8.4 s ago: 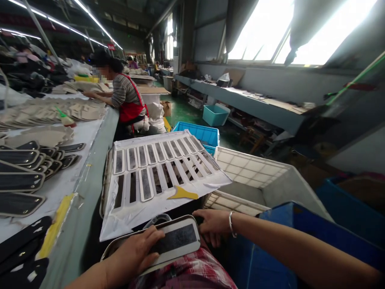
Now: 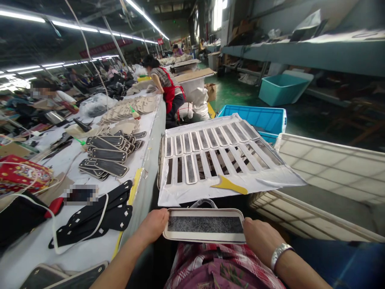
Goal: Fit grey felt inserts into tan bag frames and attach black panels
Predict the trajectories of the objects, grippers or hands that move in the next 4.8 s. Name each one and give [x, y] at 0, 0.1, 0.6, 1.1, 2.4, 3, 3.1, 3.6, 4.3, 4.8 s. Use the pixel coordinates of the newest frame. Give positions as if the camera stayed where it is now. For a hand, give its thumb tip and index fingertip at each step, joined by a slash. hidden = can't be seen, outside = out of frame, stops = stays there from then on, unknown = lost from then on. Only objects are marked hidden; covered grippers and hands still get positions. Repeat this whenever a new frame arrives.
left hand: [169, 211]/[169, 220] [169, 211]/[168, 221] [165, 221]/[161, 234] [166, 222]/[163, 231] [169, 220]/[167, 230] [166, 225]/[159, 235] [166, 225]/[159, 234] [166, 218]/[160, 232] [169, 216]/[159, 226] [173, 221]/[164, 230]
right hand: [251, 226]/[247, 232] [251, 227]/[247, 232] [249, 225]/[247, 232] [248, 227]/[247, 233] [248, 227]/[248, 233] [247, 226]/[247, 233] [247, 226]/[247, 232] [249, 226]/[248, 232] [246, 225]/[246, 231] [244, 219]/[251, 231]

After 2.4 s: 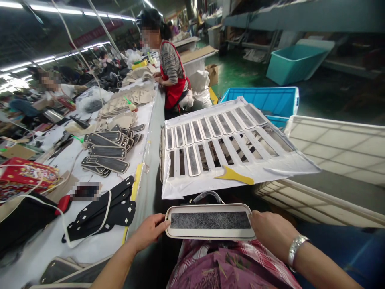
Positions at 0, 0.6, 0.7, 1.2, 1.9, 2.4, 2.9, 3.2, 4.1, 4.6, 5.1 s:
black bag with tan frame and grey felt insert: [210, 222] [209, 222] [210, 221] [211, 221] [208, 219] [205, 223] [201, 225] stops
left hand: [171, 218]/[170, 227] [168, 222]/[162, 232] [168, 222]/[162, 231] [168, 215]/[162, 229] [172, 212]/[162, 223] [176, 218]/[167, 226] [221, 244]/[227, 230] [232, 239]/[240, 228] [234, 247]/[240, 226] [236, 245]/[241, 226] [240, 244]/[245, 223]
right hand: [256, 223]/[256, 228] [255, 222]/[255, 228] [255, 222]/[255, 228] [258, 221]/[256, 228] [254, 220]/[254, 226] [252, 215]/[259, 227] [248, 221]/[258, 234] [246, 220]/[257, 234] [253, 221]/[257, 231] [249, 219]/[258, 233] [250, 217]/[254, 229]

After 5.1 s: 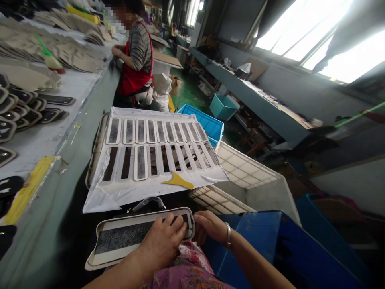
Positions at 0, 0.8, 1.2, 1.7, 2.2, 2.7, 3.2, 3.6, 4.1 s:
black bag with tan frame and grey felt insert: [142, 235] [149, 231] [151, 234] [147, 235] [157, 239] [151, 241] [149, 240] [149, 239] [152, 236]
left hand: [181, 247]/[188, 225] [160, 255]/[166, 227] [100, 240]/[87, 245] [111, 232]/[124, 210] [168, 224]/[179, 222] [178, 226]/[180, 216] [182, 224]/[177, 217] [181, 224]/[176, 220] [150, 225]/[161, 215]
right hand: [192, 218]/[193, 229] [183, 220]/[192, 226] [187, 222]/[190, 220] [188, 223]/[186, 204] [187, 216]/[184, 215] [187, 224]/[185, 222] [185, 213]/[191, 221] [183, 218]/[180, 219] [179, 217]/[176, 215]

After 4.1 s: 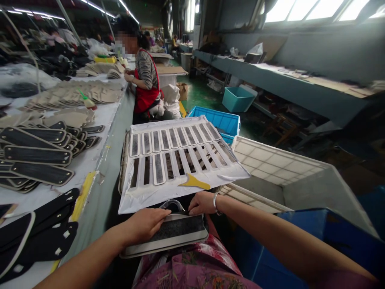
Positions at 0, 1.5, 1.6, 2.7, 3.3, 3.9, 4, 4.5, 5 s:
black bag with tan frame and grey felt insert: [167, 232] [162, 230] [160, 230] [161, 232] [164, 234] [163, 232] [165, 234] [164, 232] [159, 230]
left hand: [164, 222]/[174, 213] [135, 227]/[149, 217] [129, 227]/[141, 218] [177, 248]/[183, 235] [183, 238]/[184, 242] [174, 239]/[177, 232] [168, 242]/[168, 239] [159, 241]/[159, 245] [130, 249]/[128, 250]
right hand: [191, 215]/[188, 214] [147, 217]/[146, 222] [142, 219]/[143, 225] [199, 230]/[194, 214] [205, 237]/[201, 242] [193, 250]/[183, 236] [191, 251]/[182, 235] [180, 250]/[170, 236] [166, 250]/[156, 236]

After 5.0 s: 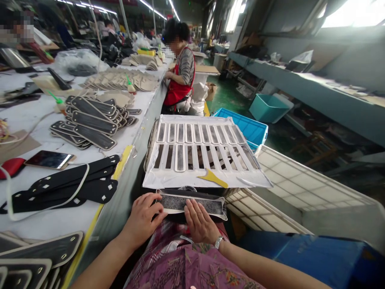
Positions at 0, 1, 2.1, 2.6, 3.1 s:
left hand: [164, 212]/[163, 212] [153, 206]/[151, 190] unknown
right hand: [192, 222]/[185, 209] [160, 213]/[156, 198] [230, 177]/[231, 174] [215, 180]/[216, 179] unknown

